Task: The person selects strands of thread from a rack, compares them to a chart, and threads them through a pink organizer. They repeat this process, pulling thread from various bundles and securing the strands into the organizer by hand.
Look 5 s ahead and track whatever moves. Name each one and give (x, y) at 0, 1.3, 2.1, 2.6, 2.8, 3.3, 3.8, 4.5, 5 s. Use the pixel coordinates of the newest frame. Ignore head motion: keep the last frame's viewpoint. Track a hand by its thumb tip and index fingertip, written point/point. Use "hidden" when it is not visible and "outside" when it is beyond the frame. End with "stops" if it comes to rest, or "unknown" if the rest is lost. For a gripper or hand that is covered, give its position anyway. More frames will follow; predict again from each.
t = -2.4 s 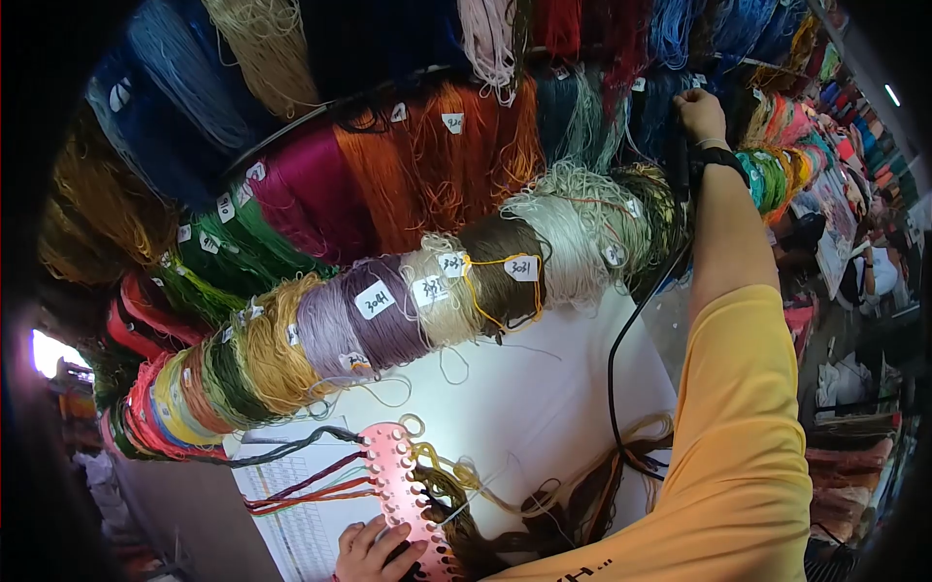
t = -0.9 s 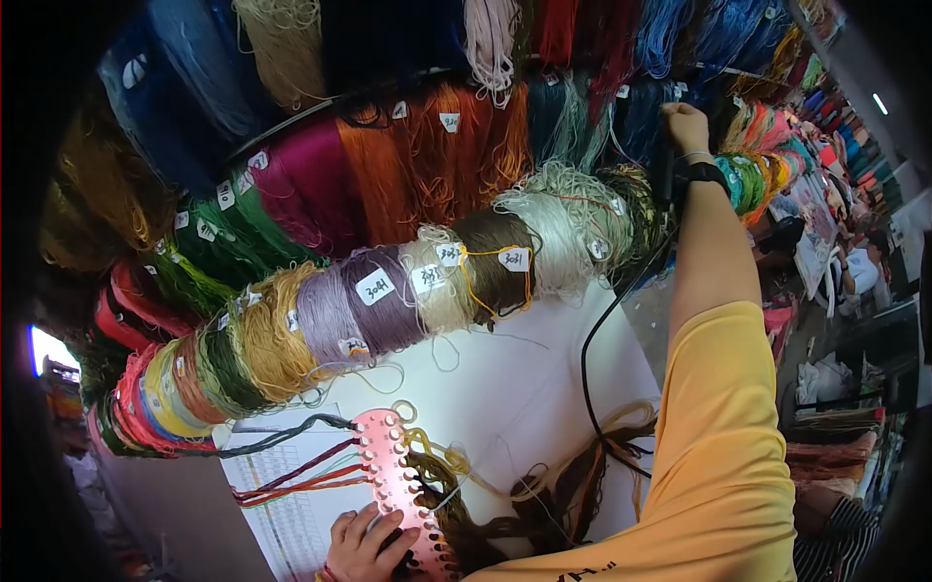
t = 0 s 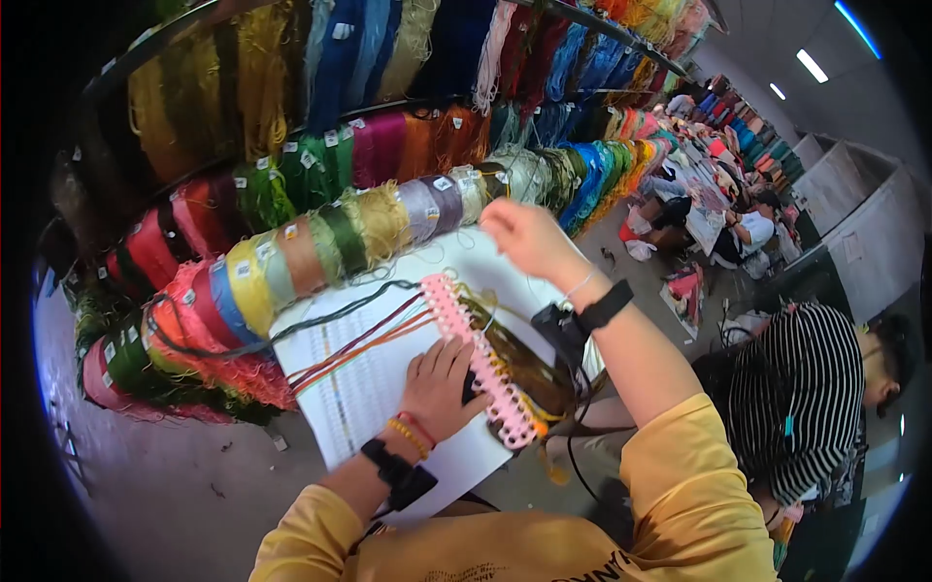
blue thread strand: (498, 247) (288, 495) (254, 370) (381, 340) (369, 338) (568, 343) (555, 351) stops
left hand: (484, 397)/(465, 346) (224, 533)/(232, 537) (191, 466)/(203, 458) (334, 498)/(317, 453) (371, 493)/(368, 472) (435, 350)/(428, 350) (457, 325)/(459, 336) (447, 326)/(454, 323) (430, 320)/(436, 324)
right hand: (485, 225)/(486, 224) (382, 556)/(370, 545) (578, 498)/(578, 488) (326, 530)/(310, 432) (320, 546)/(288, 452) (691, 293)/(706, 275) (466, 334)/(465, 326) (464, 314)/(467, 314) (472, 325)/(474, 319)

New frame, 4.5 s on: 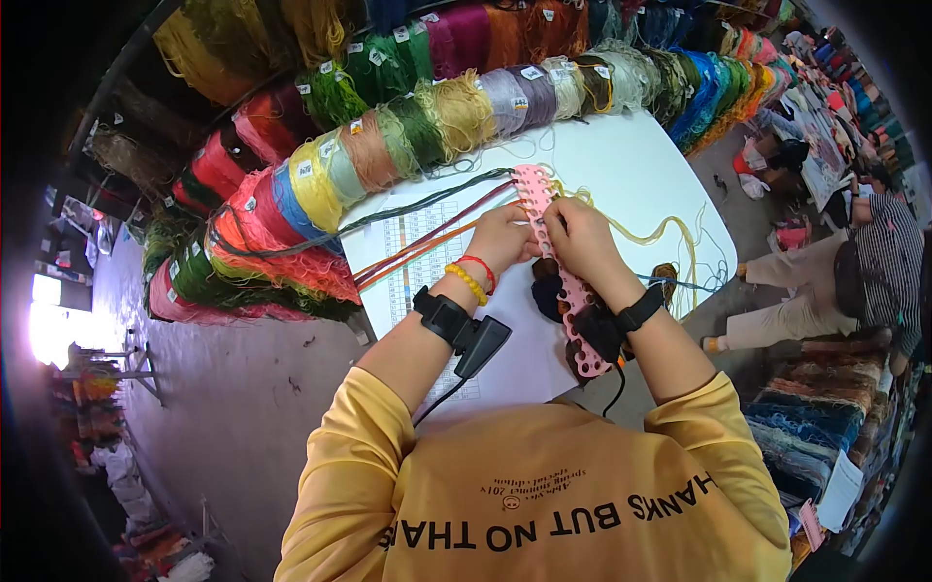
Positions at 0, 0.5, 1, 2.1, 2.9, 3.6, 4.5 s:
pink thread organizer with attached threads: (561, 272) (562, 275) (562, 276) (551, 283) (514, 265) (560, 274) (560, 274)
blue thread strand: (648, 276) (642, 273) (534, 234) (361, 266) (439, 255) stops
left hand: (529, 228)/(538, 225) (509, 219)/(515, 224) (498, 226)/(506, 232) (195, 309)/(193, 306) (548, 325)/(560, 314) (607, 299)/(602, 242) (614, 277)/(589, 234)
right hand: (549, 216)/(553, 217) (557, 230)/(561, 223) (566, 221)/(573, 223) (540, 257)/(552, 230) (439, 431)/(441, 391) (738, 112)/(734, 115) (651, 21)/(650, 21)

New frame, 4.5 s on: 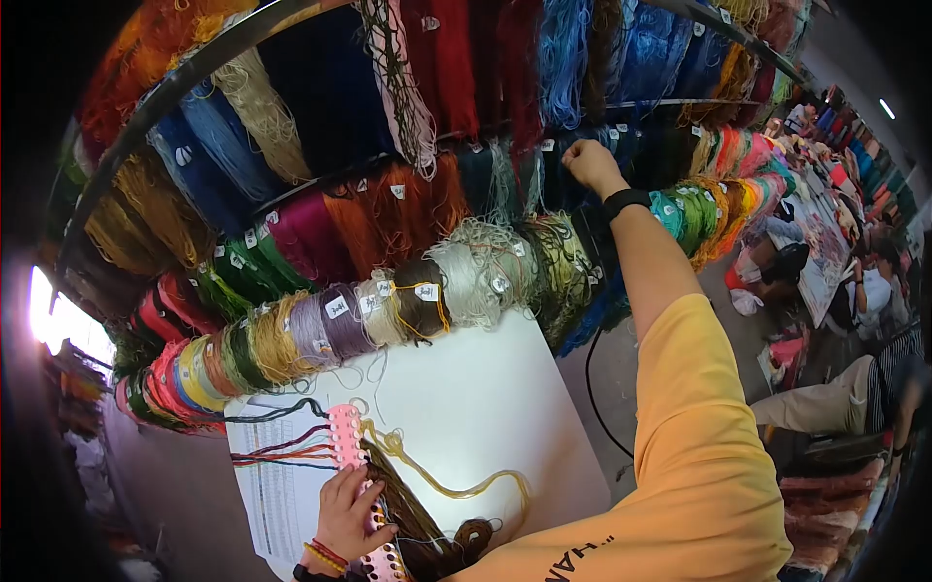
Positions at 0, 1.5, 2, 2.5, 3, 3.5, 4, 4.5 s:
pink thread organizer with attached threads: (364, 495) (364, 495) (364, 495) (377, 506) (380, 510) (355, 528) (371, 514) (371, 515)
blue thread strand: hidden (720, 329) (503, 574) (361, 473) (356, 475) (340, 494) (236, 439) (266, 486)
left hand: (397, 528)/(379, 487) (385, 535)/(372, 498) (322, 511)/(324, 496) (335, 485)/(339, 492) (340, 489)/(343, 493) (305, 499)/(313, 503) (152, 415)/(154, 425) (254, 533)/(257, 531)
right hand: (565, 158)/(569, 156) (749, 458)/(743, 454) unknown

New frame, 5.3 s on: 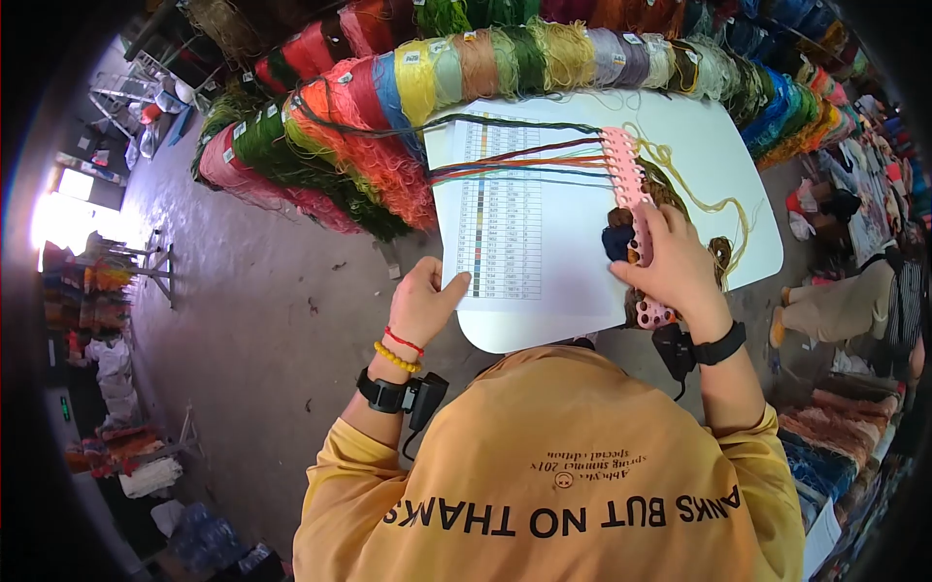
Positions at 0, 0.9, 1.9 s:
pink thread organizer with attached threads: (636, 226) (869, 170) (737, 163)
printed paper color chart: (532, 218) (535, 225) (595, 214)
blue thread strand: (521, 169) (661, 136) hidden
blue thread strand: (527, 178) (676, 142) hidden
left hand: (465, 278)/(448, 283) (429, 271)/(430, 261) (578, 297)/(570, 290)
right hand: (627, 262)/(648, 206) (875, 216)/(876, 188) (786, 212)/(776, 183)

